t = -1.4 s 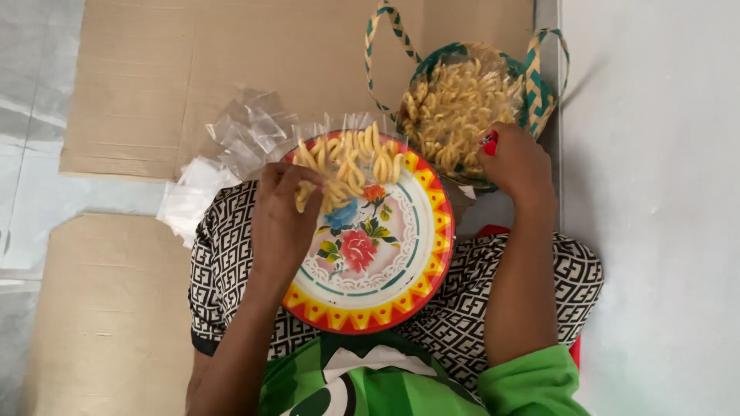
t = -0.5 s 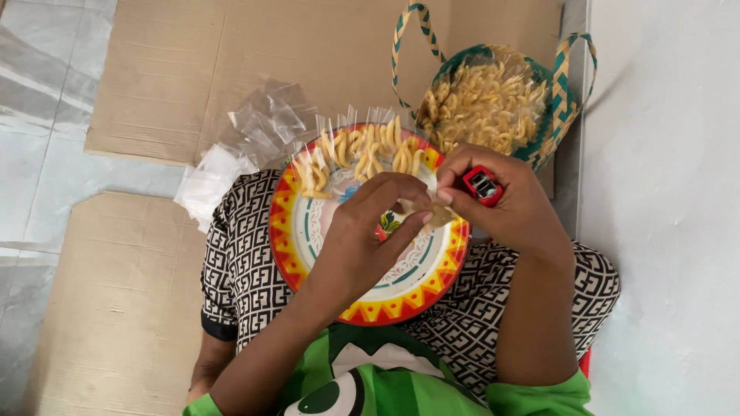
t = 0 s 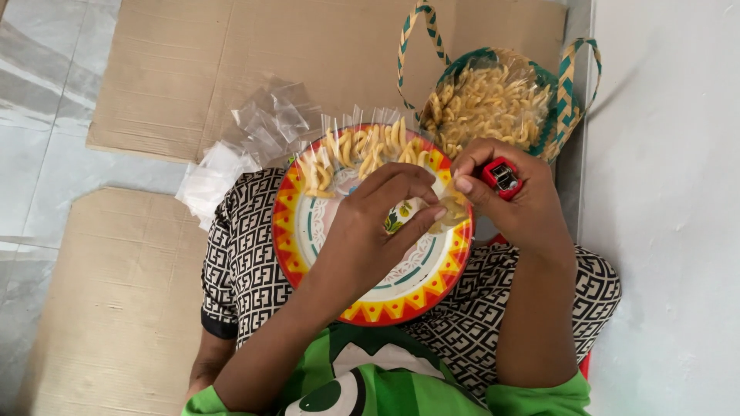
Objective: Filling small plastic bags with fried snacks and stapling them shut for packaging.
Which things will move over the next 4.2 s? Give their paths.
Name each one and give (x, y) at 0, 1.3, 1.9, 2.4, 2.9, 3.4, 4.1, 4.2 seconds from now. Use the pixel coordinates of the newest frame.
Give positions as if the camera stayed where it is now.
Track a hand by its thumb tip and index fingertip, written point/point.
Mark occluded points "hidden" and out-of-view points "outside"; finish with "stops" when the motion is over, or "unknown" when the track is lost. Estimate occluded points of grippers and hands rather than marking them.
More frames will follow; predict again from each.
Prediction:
red stapler: (501, 178) (493, 179) (486, 185) (481, 192) (481, 187) (473, 195) (477, 186) (476, 188)
small clear bag of fried snacks: (449, 210) (432, 211) (426, 214) (418, 216) (418, 207) stops
left hand: (439, 215)/(428, 205) (424, 196)/(422, 188) (437, 204)/(430, 182) (433, 203)/(426, 194) (419, 195)/(414, 189) (421, 190)/(417, 184) (398, 179)/(392, 164) (400, 182)/(414, 183)
right hand: (457, 186)/(464, 182) (451, 170)/(456, 171) (442, 180)/(449, 180) (435, 191)/(442, 191) (438, 184)/(443, 181) (427, 188)/(438, 194) (437, 173)/(442, 188) (436, 171)/(441, 190)

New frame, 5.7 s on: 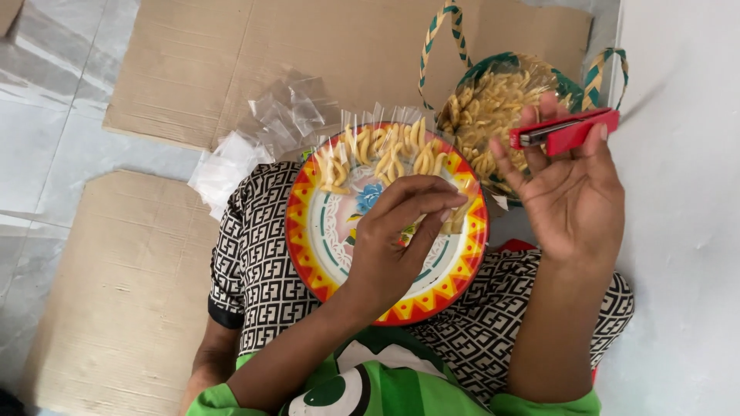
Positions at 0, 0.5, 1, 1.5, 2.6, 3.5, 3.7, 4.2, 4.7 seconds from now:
red stapler: (564, 131) (582, 181) (566, 191) (554, 199) (486, 228) (572, 151) (556, 171) (505, 182) (495, 186)
small clear bag of fried snacks: (454, 213) (474, 212) (468, 224) (464, 225) (430, 225) (451, 216) (452, 217) (455, 223) (438, 219)
left hand: (439, 219)/(460, 203) (446, 238)/(463, 229) (456, 249)/(467, 237) (455, 243)/(459, 224) (455, 241)/(448, 206) (434, 211)/(447, 199) (437, 215)/(449, 202) (438, 223)/(445, 205) (453, 234)/(440, 189)
right hand: (602, 130)/(567, 107) (566, 225)/(617, 126) (542, 228)/(594, 149) (520, 220)/(573, 164) (466, 235)/(481, 196) (559, 186)/(602, 120) (536, 206)/(584, 130) (485, 210)/(526, 152) (476, 209)/(507, 156)

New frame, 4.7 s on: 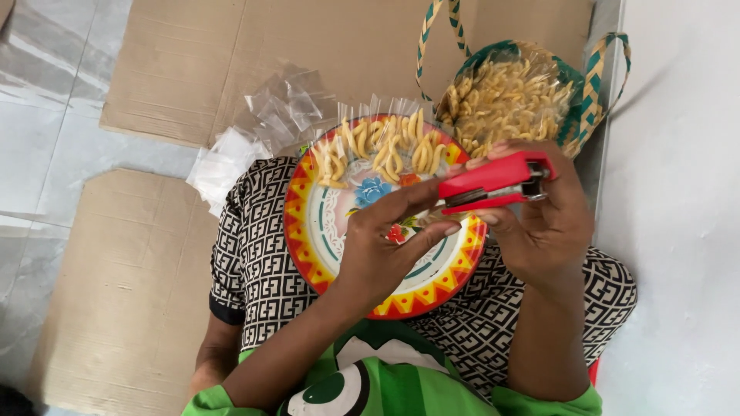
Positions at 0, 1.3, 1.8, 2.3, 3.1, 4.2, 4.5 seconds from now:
red stapler: (495, 183) (597, 151) (503, 174) (594, 133) (522, 159) (538, 144) (525, 155)
small clear bag of fried snacks: (437, 216) (436, 202) (435, 197) (553, 146) hidden hidden hidden
small clear bag of fried snacks: (328, 163) (328, 163) (328, 163) (328, 163) (328, 163) (328, 159) (403, 178)
left hand: (452, 231)/(439, 185) (442, 222)/(442, 192) (442, 219)/(439, 178) (231, 149)/(225, 134) (232, 165)/(223, 152) (310, 156)/(308, 157) (382, 176)/(373, 168)
right hand: (476, 207)/(507, 151) (610, 160)/(608, 103) (470, 191)/(474, 171) (577, 144)/(590, 137) (522, 170)/(535, 169) (528, 158)/(543, 140) (484, 167)/(485, 138)

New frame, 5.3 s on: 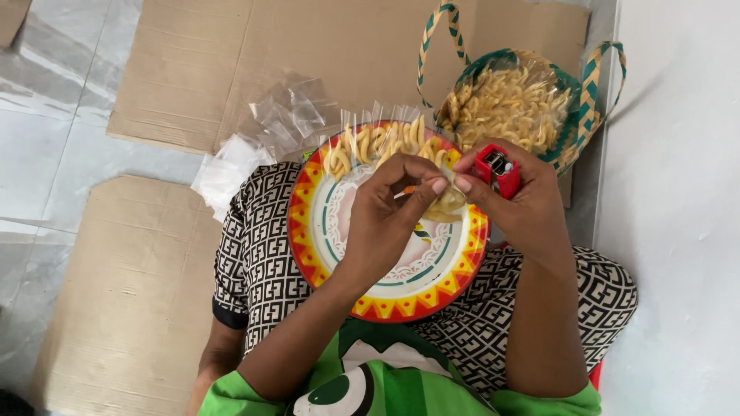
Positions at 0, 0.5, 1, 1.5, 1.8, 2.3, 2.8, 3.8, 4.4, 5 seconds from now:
red stapler: (497, 170) (496, 173) (505, 172) (530, 152) (562, 136) (578, 191) (562, 198) (492, 223) (539, 168) (548, 169)
small clear bag of fried snacks: (445, 200) (440, 204) (442, 206) (447, 200) (452, 203) (480, 206) (473, 212) (430, 230) (460, 205) (459, 204)
left hand: (445, 182)/(442, 181) (440, 184)/(431, 179) (431, 176)/(419, 160) (446, 196)/(449, 175) (447, 211)/(455, 187) (453, 231)/(467, 213) (456, 235)/(474, 220) (458, 234)/(451, 207) (444, 204)/(450, 193) (444, 206)/(450, 195)
right hand: (458, 181)/(464, 167) (456, 177)/(462, 171) (464, 167)/(467, 167) (512, 137)/(510, 134) (613, 125)/(576, 117) (553, 229)/(606, 146) (529, 219)/(577, 163) (453, 241)/(486, 196) (514, 190)/(557, 145) (517, 198)/(566, 134)

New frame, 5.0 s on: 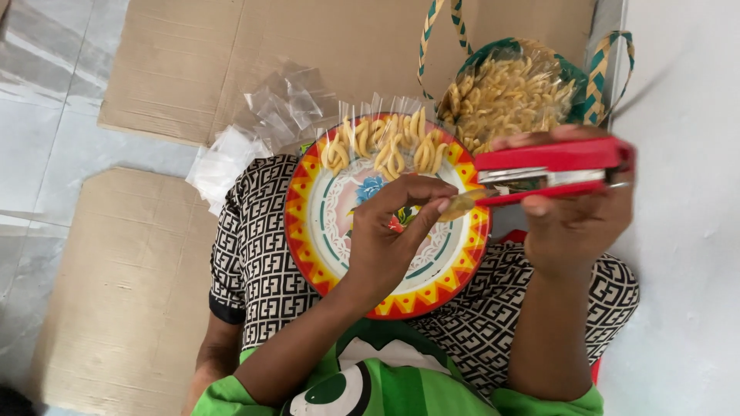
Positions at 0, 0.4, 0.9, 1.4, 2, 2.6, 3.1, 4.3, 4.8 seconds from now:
red stapler: (553, 170) (514, 175) (511, 176) (495, 187) (476, 190) (557, 141) (512, 163) (506, 131) (489, 141)
small clear bag of fried snacks: (460, 205) (460, 214) (464, 212) (433, 214) (429, 209) (452, 201) (450, 183) hidden hidden
left hand: (445, 206)/(451, 195) (445, 214)/(450, 199) (451, 217)/(448, 206) (465, 226)/(447, 179) (448, 219)/(436, 189) (452, 218)/(441, 204) (448, 208)/(441, 176) (235, 166)/(235, 159) (236, 165)/(236, 157)
right hand: (520, 199)/(572, 133) (491, 201)/(531, 143) (488, 206)/(519, 146) (464, 212)/(495, 164) (445, 216)/(475, 168) (566, 150)/(567, 103) (483, 175)/(486, 160) (502, 144)/(507, 132) (487, 156)/(496, 141)

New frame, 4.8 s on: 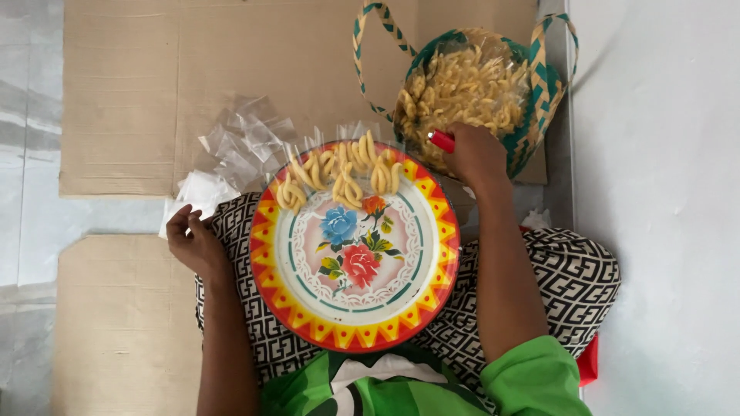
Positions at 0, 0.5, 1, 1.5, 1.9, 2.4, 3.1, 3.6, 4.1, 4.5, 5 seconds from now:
red stapler: (442, 140) (443, 137) (455, 137) (455, 138) (450, 148) (407, 183) (398, 222) (426, 216) (441, 210) (447, 205) (505, 172)
small clear bag of fried snacks: (290, 192) (290, 192) (290, 192) (292, 220) (297, 227) (297, 241) (361, 250) (385, 244) (382, 235) (382, 233) (389, 250)
left hand: (189, 215)/(187, 208) (190, 221)/(188, 211) (256, 190)/(259, 181) (264, 192)/(267, 190) (288, 215)/(286, 208) (292, 233)/(288, 226) (358, 247)/(350, 241) (376, 253)/(358, 244) (346, 235)/(360, 241) (383, 247)/(376, 231) (394, 269)/(380, 253)
right hand: (443, 157)/(449, 138) (443, 151)/(449, 135) (450, 148)/(455, 134) (444, 143)/(450, 126) (436, 152)/(439, 136) (391, 197)/(392, 171) (378, 234)/(378, 225) (398, 223)/(397, 214) (405, 205)/(414, 204) (408, 206)/(418, 199) (558, 163)/(511, 140)

